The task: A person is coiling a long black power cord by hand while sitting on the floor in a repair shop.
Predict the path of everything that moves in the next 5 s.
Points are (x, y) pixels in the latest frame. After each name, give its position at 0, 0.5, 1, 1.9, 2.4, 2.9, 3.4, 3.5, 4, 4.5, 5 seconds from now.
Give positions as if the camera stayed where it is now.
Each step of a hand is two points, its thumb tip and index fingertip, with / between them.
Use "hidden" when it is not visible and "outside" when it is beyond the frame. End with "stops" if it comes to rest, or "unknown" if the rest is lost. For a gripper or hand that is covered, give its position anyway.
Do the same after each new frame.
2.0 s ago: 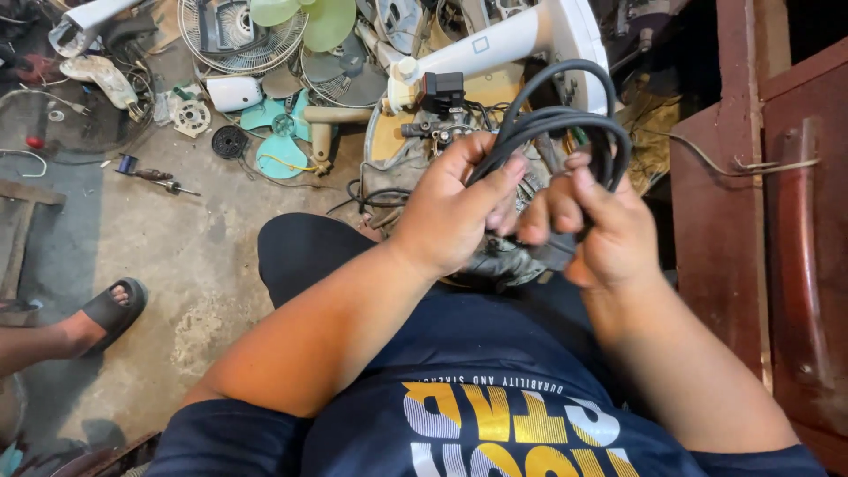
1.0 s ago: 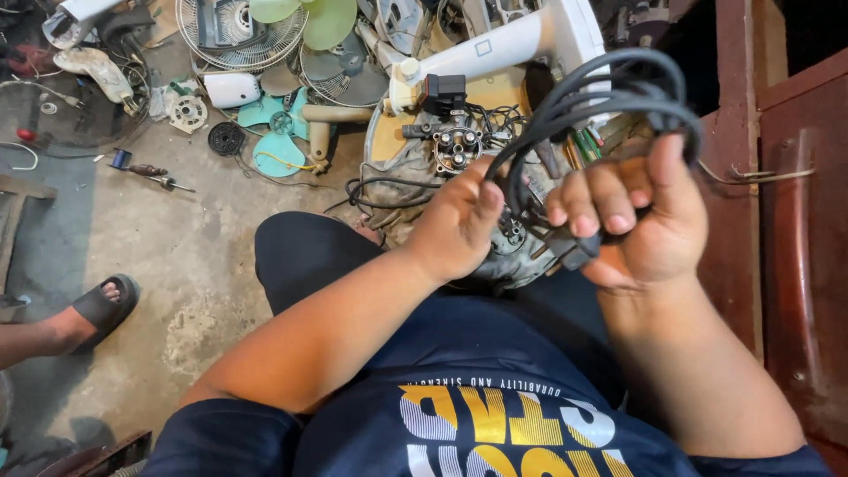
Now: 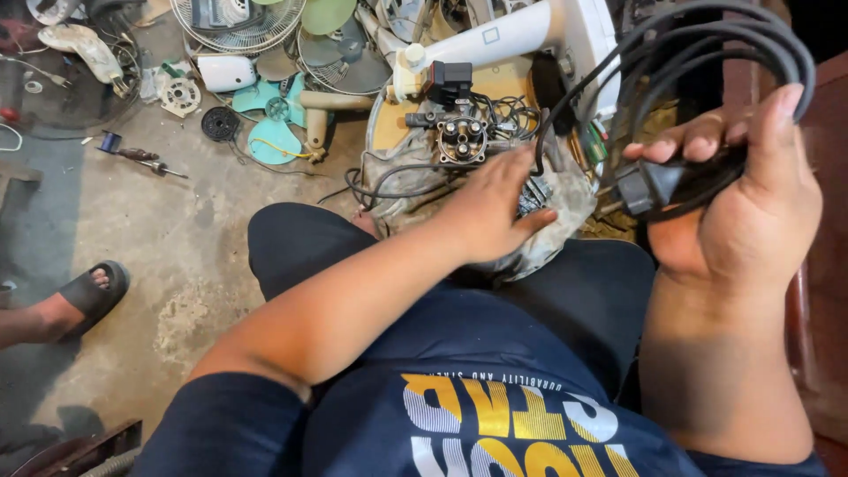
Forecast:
black power cord with plug: (702, 113) (769, 125) (587, 150) (563, 140) (526, 132) (538, 133) (534, 138) (543, 142) (596, 127) (476, 90) (492, 130)
left hand: (550, 214)/(530, 148) (520, 206)/(504, 207) (586, 257)/(569, 202) (585, 210)/(543, 172) (492, 183)/(487, 112) (502, 163)/(511, 104) (458, 78)/(500, 103) (514, 145)/(524, 111) (587, 129)/(594, 91) (427, 11)/(420, 1) (400, 20)/(406, 35)
right hand: (802, 105)/(745, 137) outside (652, 155)/(638, 188) (596, 159)/(565, 166) (520, 210)/(517, 157) (595, 149)/(587, 141) (575, 150)/(554, 135) (579, 134)/(574, 157) (610, 164)/(571, 191) (502, 219)/(502, 215) (558, 209)/(560, 194)

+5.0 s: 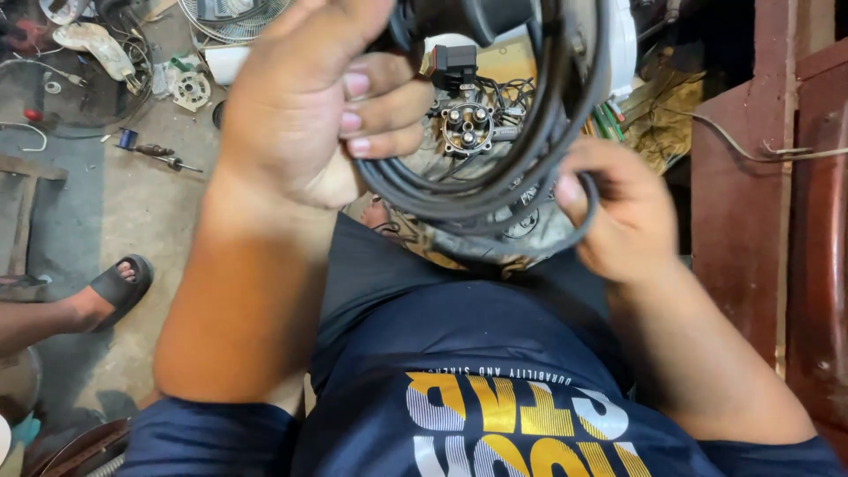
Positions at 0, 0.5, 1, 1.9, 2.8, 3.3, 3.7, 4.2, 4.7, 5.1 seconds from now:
black power cord with plug: (484, 113) (566, 160) (580, 188) (555, 205) (562, 178) (574, 182) (589, 198) (556, 230) (540, 220) (543, 232)
left hand: outside/(378, 13) (505, 173)/(525, 126) (537, 173)/(528, 120) (523, 211)/(546, 176) (543, 198)/(576, 148) (571, 190)/(571, 151) (519, 212)/(525, 181) (535, 246)/(534, 216) (532, 227)/(528, 218) (525, 246)/(545, 213)
right hand: (561, 194)/(563, 178) (603, 237)/(668, 132) (600, 236)/(626, 124) (556, 224)/(549, 181) (587, 211)/(579, 119) (606, 202)/(592, 117) (618, 199)/(680, 160) (565, 240)/(572, 163) (539, 219)/(549, 187) (545, 252)/(538, 227)

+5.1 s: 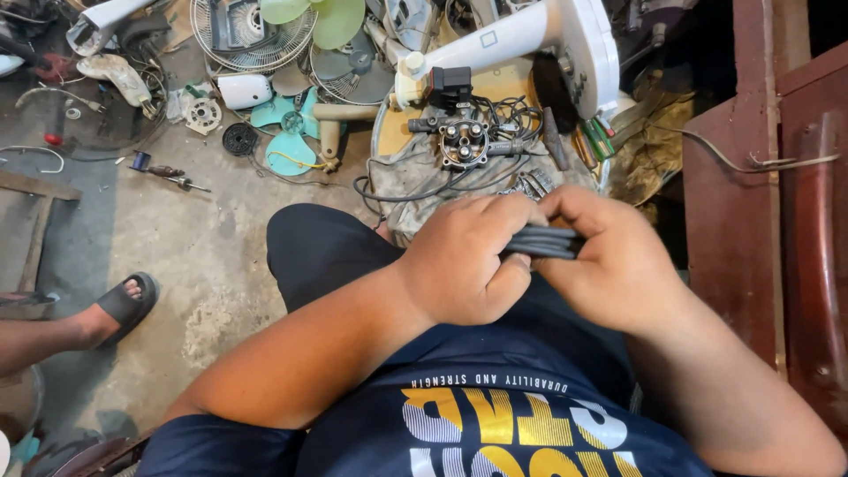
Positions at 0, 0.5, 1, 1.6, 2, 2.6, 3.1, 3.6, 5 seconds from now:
black power cord with plug: (537, 242) (545, 205) (569, 211) (563, 191) (560, 190) (559, 196) (579, 218) (580, 189) (744, 142)
left hand: (519, 256)/(537, 224) (515, 212)/(514, 194) (518, 224)/(520, 191) (518, 198)/(511, 159) (527, 198)/(498, 186) (546, 208)/(563, 134) (553, 217)/(565, 201) (546, 202)/(544, 183) (511, 213)/(498, 203)
right hand: (540, 263)/(533, 238) (565, 222)/(574, 175) (587, 220)/(642, 170) (599, 211)/(643, 169) (606, 211)/(641, 167) (591, 210)/(604, 179) (577, 220)/(588, 130) (619, 206)/(642, 156) outside

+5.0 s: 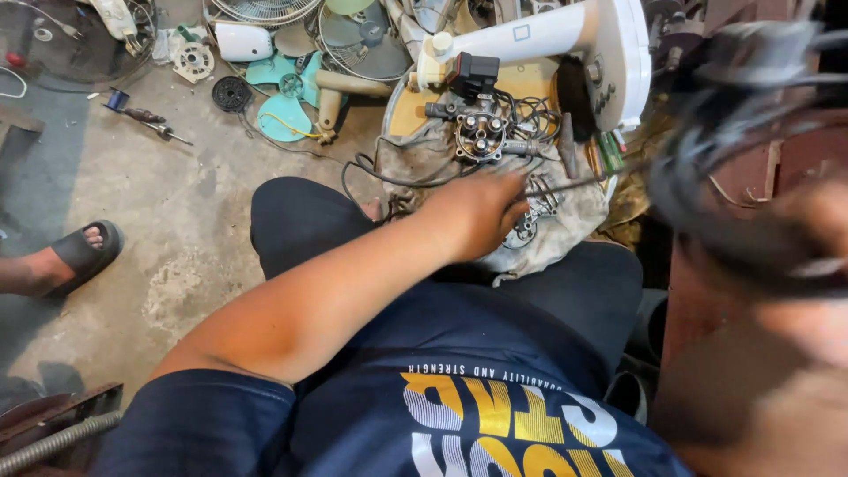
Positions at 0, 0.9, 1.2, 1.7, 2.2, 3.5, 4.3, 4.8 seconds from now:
black power cord with plug: (762, 172) (590, 172) (549, 235) (692, 183) (799, 166) (568, 247) (574, 188) (571, 178)
left hand: (524, 212)/(510, 201) (523, 233)/(530, 221) (531, 214)/(547, 189) (515, 179)/(501, 186) (500, 228)/(492, 233) (551, 317)/(583, 197) (566, 190)/(540, 167) (567, 170)/(543, 167)
right hand: outside (591, 185)/(549, 211) (552, 294)/(550, 274) (824, 216)/(802, 224) unknown

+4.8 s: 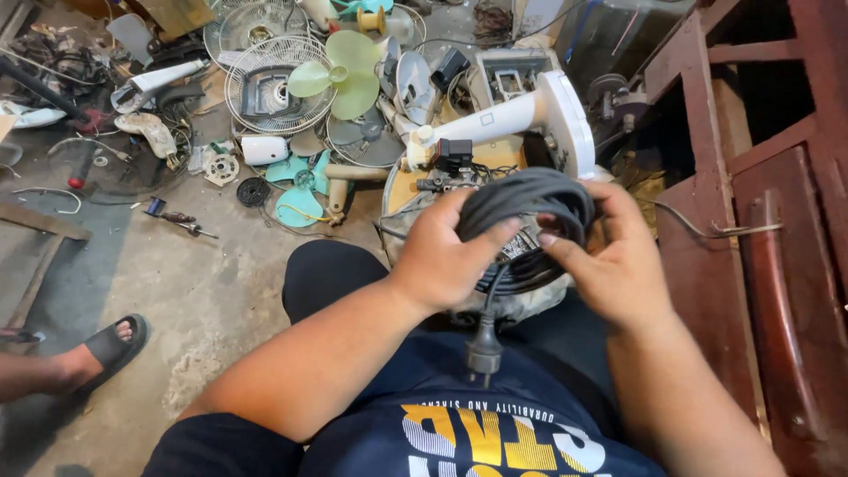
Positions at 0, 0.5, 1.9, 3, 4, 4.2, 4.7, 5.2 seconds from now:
black power cord with plug: (527, 229) (541, 240) (495, 209) (519, 230) (523, 259) (523, 252) (529, 254) (510, 263)
left hand: (518, 223)/(502, 222) (521, 258)/(507, 243) (468, 189)/(466, 212) (534, 302)/(513, 247) (494, 270)/(492, 236) (500, 266)/(515, 211) (516, 257)/(516, 221) (502, 230)/(516, 211)
right hand: (540, 242)/(559, 197) (570, 232)/(584, 210) (484, 302)/(481, 290) (554, 259)/(539, 275) (548, 273)/(533, 193) (551, 257)/(535, 208) (548, 260)/(545, 241) (539, 234)/(534, 189)

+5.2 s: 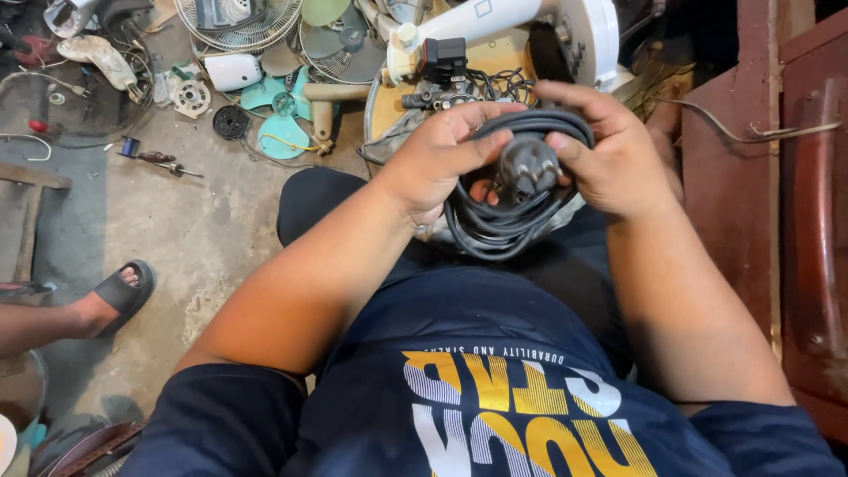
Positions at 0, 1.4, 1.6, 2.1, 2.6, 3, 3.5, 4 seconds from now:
black power cord with plug: (517, 183) (523, 154) (514, 144) (542, 150) (545, 127) (535, 155) (539, 153) (579, 129)
left hand: (506, 142)/(524, 118) (489, 148)/(473, 119) (487, 134)/(464, 98) (515, 167)/(536, 104) (494, 152)/(487, 111) (494, 167)/(515, 122) (486, 172)/(502, 115) (525, 166)/(534, 80)
right hand: (552, 146)/(546, 89) (560, 164)/(603, 99) (541, 168)/(604, 95) (550, 168)/(563, 61) (590, 134)/(619, 83) (548, 177)/(549, 92) (561, 177)/(572, 122) (606, 142)/(643, 113)

